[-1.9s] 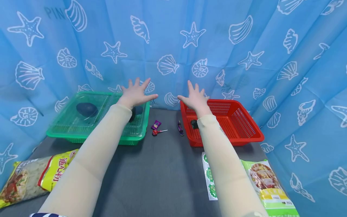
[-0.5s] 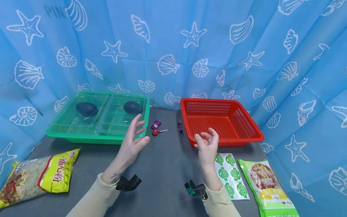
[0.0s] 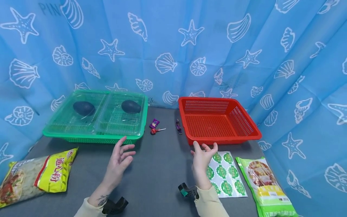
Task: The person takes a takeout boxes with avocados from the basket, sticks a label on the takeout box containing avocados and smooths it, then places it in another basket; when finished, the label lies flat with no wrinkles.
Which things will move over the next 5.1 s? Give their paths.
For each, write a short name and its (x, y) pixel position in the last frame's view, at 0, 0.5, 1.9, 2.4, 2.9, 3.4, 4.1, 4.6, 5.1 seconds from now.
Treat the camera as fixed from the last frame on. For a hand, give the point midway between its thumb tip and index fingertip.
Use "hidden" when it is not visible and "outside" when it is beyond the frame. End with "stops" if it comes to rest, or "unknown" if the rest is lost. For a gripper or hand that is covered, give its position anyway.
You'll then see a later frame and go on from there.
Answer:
clear takeout box with avocado: (121, 114) (121, 114) (121, 114) (121, 114) (122, 112) (122, 108) (140, 110) (152, 158) (147, 184)
left hand: (132, 146) (100, 134) (115, 115) (116, 117) (115, 119) (111, 116) (112, 115) (118, 147) (123, 166)

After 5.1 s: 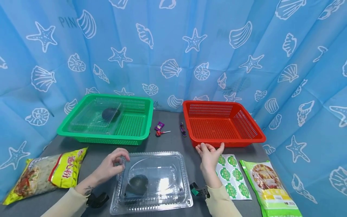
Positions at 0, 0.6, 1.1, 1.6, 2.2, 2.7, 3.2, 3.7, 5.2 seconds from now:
clear takeout box with avocado: (152, 181) (158, 179) (162, 176) (167, 163) (167, 160) stops
sheet of green labels: (229, 177) (229, 177) (229, 177) (229, 177) (229, 177) (229, 177) (229, 177) (225, 174) (226, 168)
left hand: (130, 164) (135, 161) (134, 179) (144, 165) (146, 161) (145, 162) (142, 164) (140, 165) (150, 171)
right hand: (217, 142) (199, 167) (194, 179) (197, 166) (197, 163) (222, 180) (223, 190) (222, 192) (233, 168)

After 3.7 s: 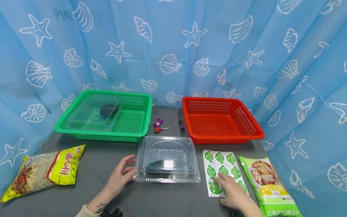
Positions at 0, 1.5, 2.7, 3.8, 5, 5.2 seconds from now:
sheet of green labels: (224, 171) (225, 166) (187, 160) (130, 177) (106, 186) (106, 186)
round green label: hidden hidden (173, 166) (191, 156) (163, 159) (163, 155)
left hand: (138, 162) (149, 169) (181, 175) (112, 164) (161, 152) (163, 153)
right hand: (221, 188) (232, 165) (176, 169) (202, 162) (174, 158) (172, 156)

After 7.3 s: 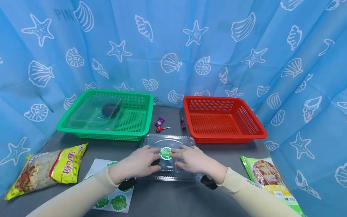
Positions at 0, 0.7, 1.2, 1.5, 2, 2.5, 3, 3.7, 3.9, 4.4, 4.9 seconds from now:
clear takeout box with avocado: (169, 158) (168, 157) (171, 166) (172, 170) (170, 152) (164, 144) (175, 147) (193, 135) (196, 131) (204, 123) (216, 106)
round green label: (166, 153) (167, 152) (168, 161) (169, 163) (171, 143) (164, 133) (172, 132) (191, 123) (194, 120) (202, 114) (215, 98)
left hand: (164, 164) (144, 158) (146, 167) (144, 168) (135, 149) (152, 148) (155, 140) (174, 127) (178, 123) (183, 117) (192, 126)
right hand: (175, 160) (201, 158) (200, 172) (202, 177) (201, 165) (187, 162) (210, 148) (217, 141) (220, 136) (232, 128) (242, 111)

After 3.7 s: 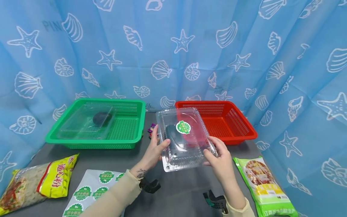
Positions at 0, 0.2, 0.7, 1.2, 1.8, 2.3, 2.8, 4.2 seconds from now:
clear takeout box with avocado: (185, 138) (188, 134) (196, 126) (206, 109) (205, 119) (201, 119) (202, 121) (202, 122)
round green label: (183, 127) (186, 124) (193, 117) (205, 102) (202, 111) (200, 111) (200, 115) (200, 117)
left hand: (166, 131) (170, 128) (175, 121) (185, 129) (186, 130) (186, 130) (186, 130) (81, 127)
right hand: (209, 143) (211, 138) (222, 129) (231, 113) (228, 119) (223, 119) (223, 121) (213, 139)

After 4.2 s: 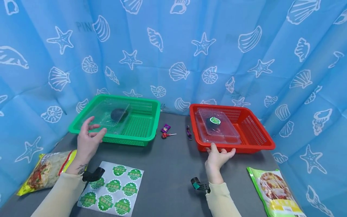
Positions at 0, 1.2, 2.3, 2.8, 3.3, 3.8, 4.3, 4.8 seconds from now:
clear takeout box with avocado: (106, 116) (106, 116) (113, 117) (118, 111) (150, 134) (168, 178) (174, 186) (179, 179)
left hand: (103, 122) (97, 111) (98, 113) (100, 104) (126, 121) (146, 154) (156, 160) (156, 170)
right hand: (228, 144) (228, 145) (229, 145) (229, 145) (229, 146) (221, 156) (211, 180) (214, 183)

